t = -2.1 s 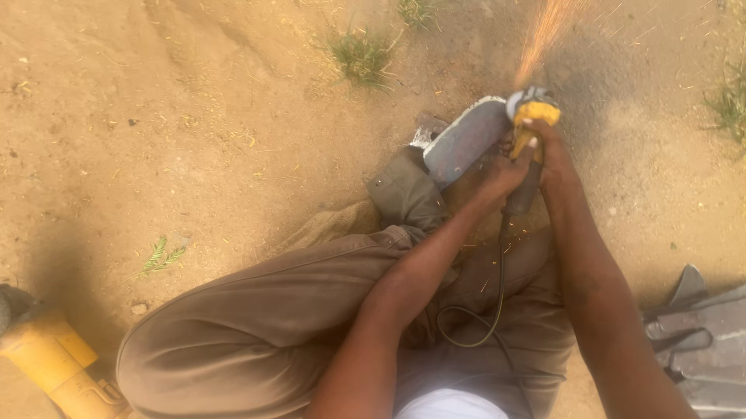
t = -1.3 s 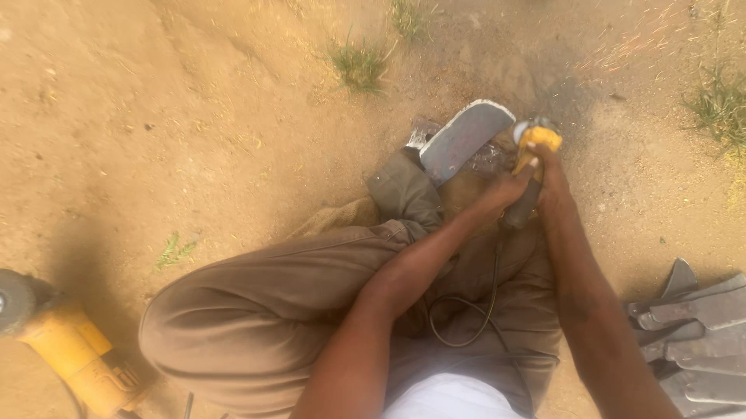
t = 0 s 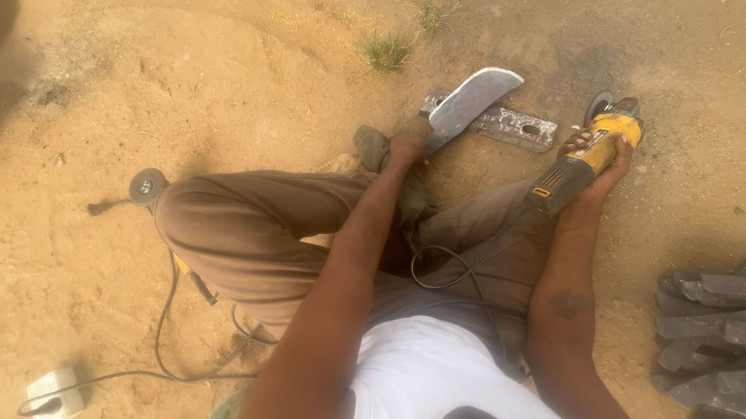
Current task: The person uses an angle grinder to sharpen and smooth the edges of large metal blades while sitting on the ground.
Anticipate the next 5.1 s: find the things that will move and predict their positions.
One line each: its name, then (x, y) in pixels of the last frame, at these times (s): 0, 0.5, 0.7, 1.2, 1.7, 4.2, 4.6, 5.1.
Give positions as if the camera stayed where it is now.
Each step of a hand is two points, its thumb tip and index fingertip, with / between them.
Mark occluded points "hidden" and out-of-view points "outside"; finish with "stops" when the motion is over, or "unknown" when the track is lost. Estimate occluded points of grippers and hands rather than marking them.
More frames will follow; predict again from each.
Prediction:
yellow and black angle grinder: (591, 155) (585, 152) (585, 149) (580, 149) (578, 147) (596, 167) (596, 156) (582, 150)
large curved metal blade: (469, 104) (472, 106) (475, 107) (474, 107) (479, 124) (504, 116) (510, 109) (461, 119)
left hand: (421, 148)/(416, 148) (424, 150)/(426, 153) (425, 151)/(426, 153) (420, 152)/(420, 154) (424, 149)/(419, 145) (468, 57)/(481, 41) (446, 151)/(436, 125) (389, 129)/(394, 117)
right hand: (628, 137)/(596, 125) (620, 133)/(585, 123) (619, 132)/(587, 122) (615, 132)/(583, 121) (613, 133)/(582, 122) (633, 152)/(599, 138) (618, 139)/(594, 131) (597, 132)/(576, 132)

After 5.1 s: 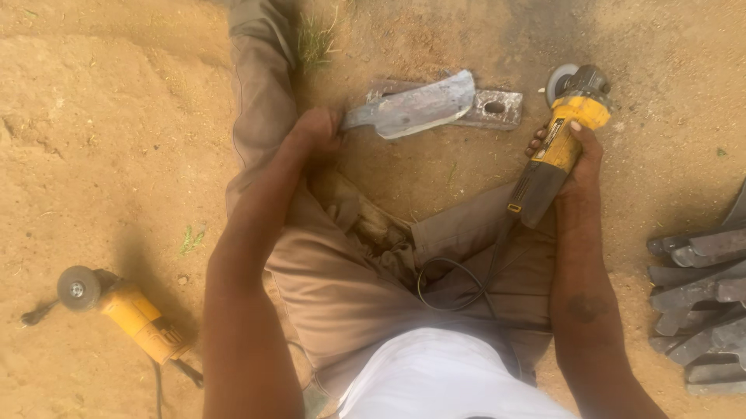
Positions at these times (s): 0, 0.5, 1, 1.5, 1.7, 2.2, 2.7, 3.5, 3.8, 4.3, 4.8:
yellow and black angle grinder: (561, 144) (515, 123) (508, 122) (500, 124) (498, 128) (496, 117) (495, 112) (496, 119) (499, 127) (493, 116) (496, 122)
left hand: (341, 134)/(344, 118) (325, 90)/(332, 85) (336, 102)/(333, 89) (337, 106)/(334, 93) (336, 104)/(334, 93) (335, 107)/(337, 97) (338, 108)/(340, 97) (336, 107)/(342, 94) (336, 107)/(337, 99) (335, 103)/(339, 93) (335, 100)/(337, 93)
right hand: (576, 125)/(552, 119) (507, 106)/(508, 94) (499, 103)/(494, 99) (488, 111)/(486, 112) (483, 110)/(482, 108) (480, 102)/(481, 102) (482, 95)/(480, 98) (481, 103)/(481, 105) stops

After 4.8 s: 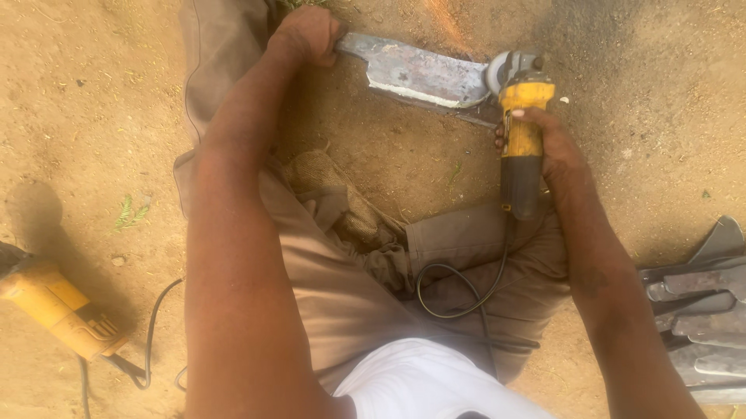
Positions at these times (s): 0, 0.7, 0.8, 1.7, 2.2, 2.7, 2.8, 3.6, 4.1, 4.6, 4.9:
yellow and black angle grinder: (523, 134) (534, 121) (530, 128) (529, 127) (521, 126) (513, 133) (510, 137) (499, 137) (503, 133) (507, 130) (495, 134)
large curved metal blade: (422, 74) (428, 71) (428, 69) (425, 61) (424, 63) (423, 62) (422, 63) (425, 61) (429, 58) stops
left hand: (328, 50)/(331, 42) (331, 48)/(333, 37) (332, 45)/(332, 36) (330, 43)/(331, 32) (328, 40)/(330, 33) (330, 36)/(327, 30) (329, 35)/(327, 30) (329, 38)/(329, 34) stops
right hand: (515, 116)/(509, 109) (524, 105)/(518, 98) (521, 111)/(515, 103) (521, 103)/(512, 97) (508, 108)/(501, 103) (503, 114)/(497, 106) (501, 117)/(495, 108) (491, 119)/(487, 111) (491, 113)/(487, 106) (496, 113)/(491, 106) (487, 116)/(483, 108)

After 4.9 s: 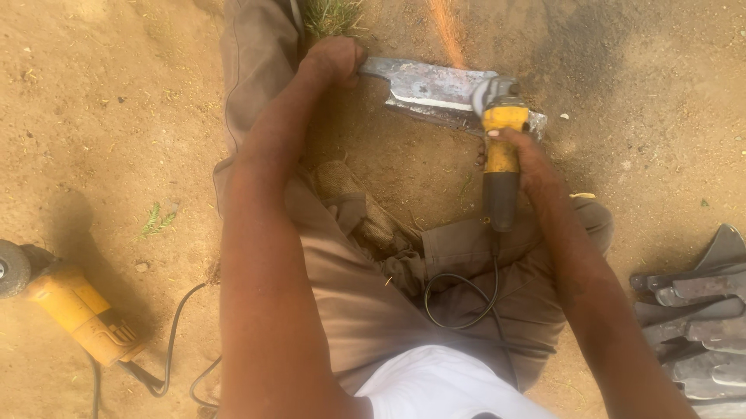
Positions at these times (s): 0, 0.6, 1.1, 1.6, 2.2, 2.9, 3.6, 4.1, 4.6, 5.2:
yellow and black angle grinder: (502, 152) (508, 149) (484, 151) (462, 165) (480, 160) (475, 164) (507, 128) (481, 134) stops
large curved metal blade: (437, 86) (439, 84) (433, 80) (410, 58) (397, 21) (386, 27) (417, 71) (424, 65) stops
left hand: (349, 75)/(351, 68) (351, 75)/(350, 68) (343, 74)/(344, 67) (321, 73)/(318, 58) (336, 79)/(334, 71) (332, 89)/(331, 82) (316, 96)/(317, 85) (328, 88)/(332, 83) (334, 95)/(337, 86) (335, 91)/(341, 87)
right hand: (494, 136)/(490, 130) (497, 134)/(494, 129) (474, 137)/(470, 133) (451, 159)/(441, 136) (472, 159)/(455, 129) (469, 160)/(453, 135) (506, 110)/(492, 104) (474, 117)/(467, 108) (470, 118)/(465, 112) (466, 121)/(460, 113)

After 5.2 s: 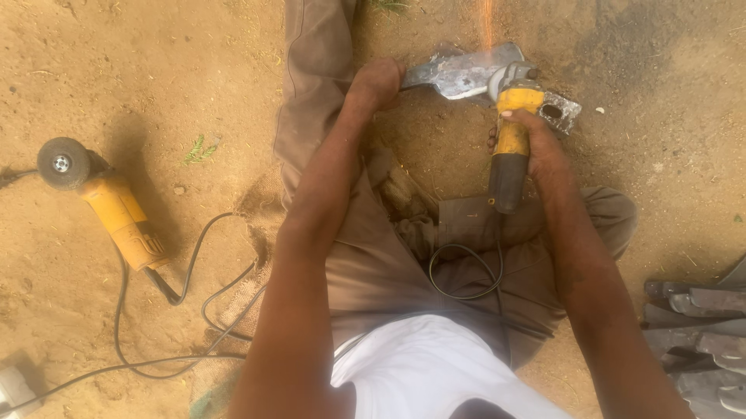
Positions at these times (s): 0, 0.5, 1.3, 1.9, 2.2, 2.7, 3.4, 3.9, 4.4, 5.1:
yellow and black angle grinder: (513, 135) (501, 135) (498, 130) (483, 135) (499, 134) (524, 128) (572, 117) (537, 99) (536, 98) (529, 81)
left hand: (388, 85)/(394, 82) (392, 94)/(397, 84) (392, 96)/(397, 88) (389, 97)/(394, 89) (388, 98)/(393, 89) (385, 99)/(387, 91) (422, 136)/(406, 136) (424, 141)/(401, 141) (423, 142)/(406, 140) (426, 140)/(408, 145)
right hand: (502, 116)/(498, 112) (490, 117)/(486, 115) (482, 111)/(479, 110) (472, 118)/(470, 112) (485, 117)/(481, 116) (521, 106)/(511, 105) (586, 93)/(569, 88) (547, 75)/(529, 77) (540, 71)/(527, 75) (529, 56)/(522, 57)

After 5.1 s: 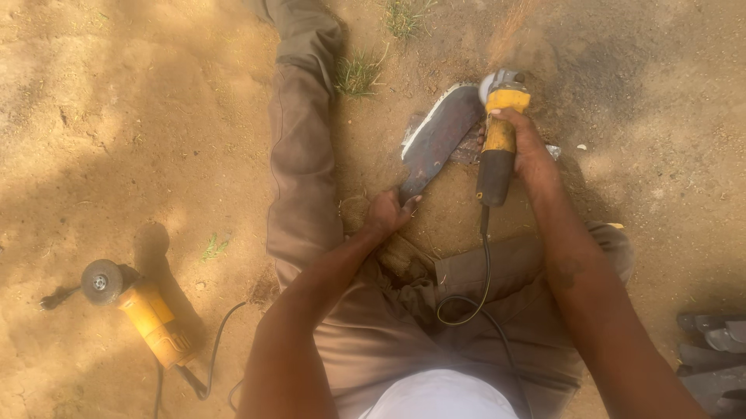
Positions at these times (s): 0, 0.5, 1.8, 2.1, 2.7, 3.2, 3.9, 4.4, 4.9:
yellow and black angle grinder: (500, 134) (498, 125) (480, 128) (473, 135) (480, 134) (494, 129) (484, 124) (474, 138) (517, 132)
right hand: (492, 115)/(491, 113) (488, 107)/(487, 105) (462, 116)/(464, 105) (457, 124)/(458, 113) (464, 119)/(464, 112) (483, 113)/(483, 108) (471, 107)/(473, 102) (459, 123)/(461, 115) (510, 109)/(505, 111)

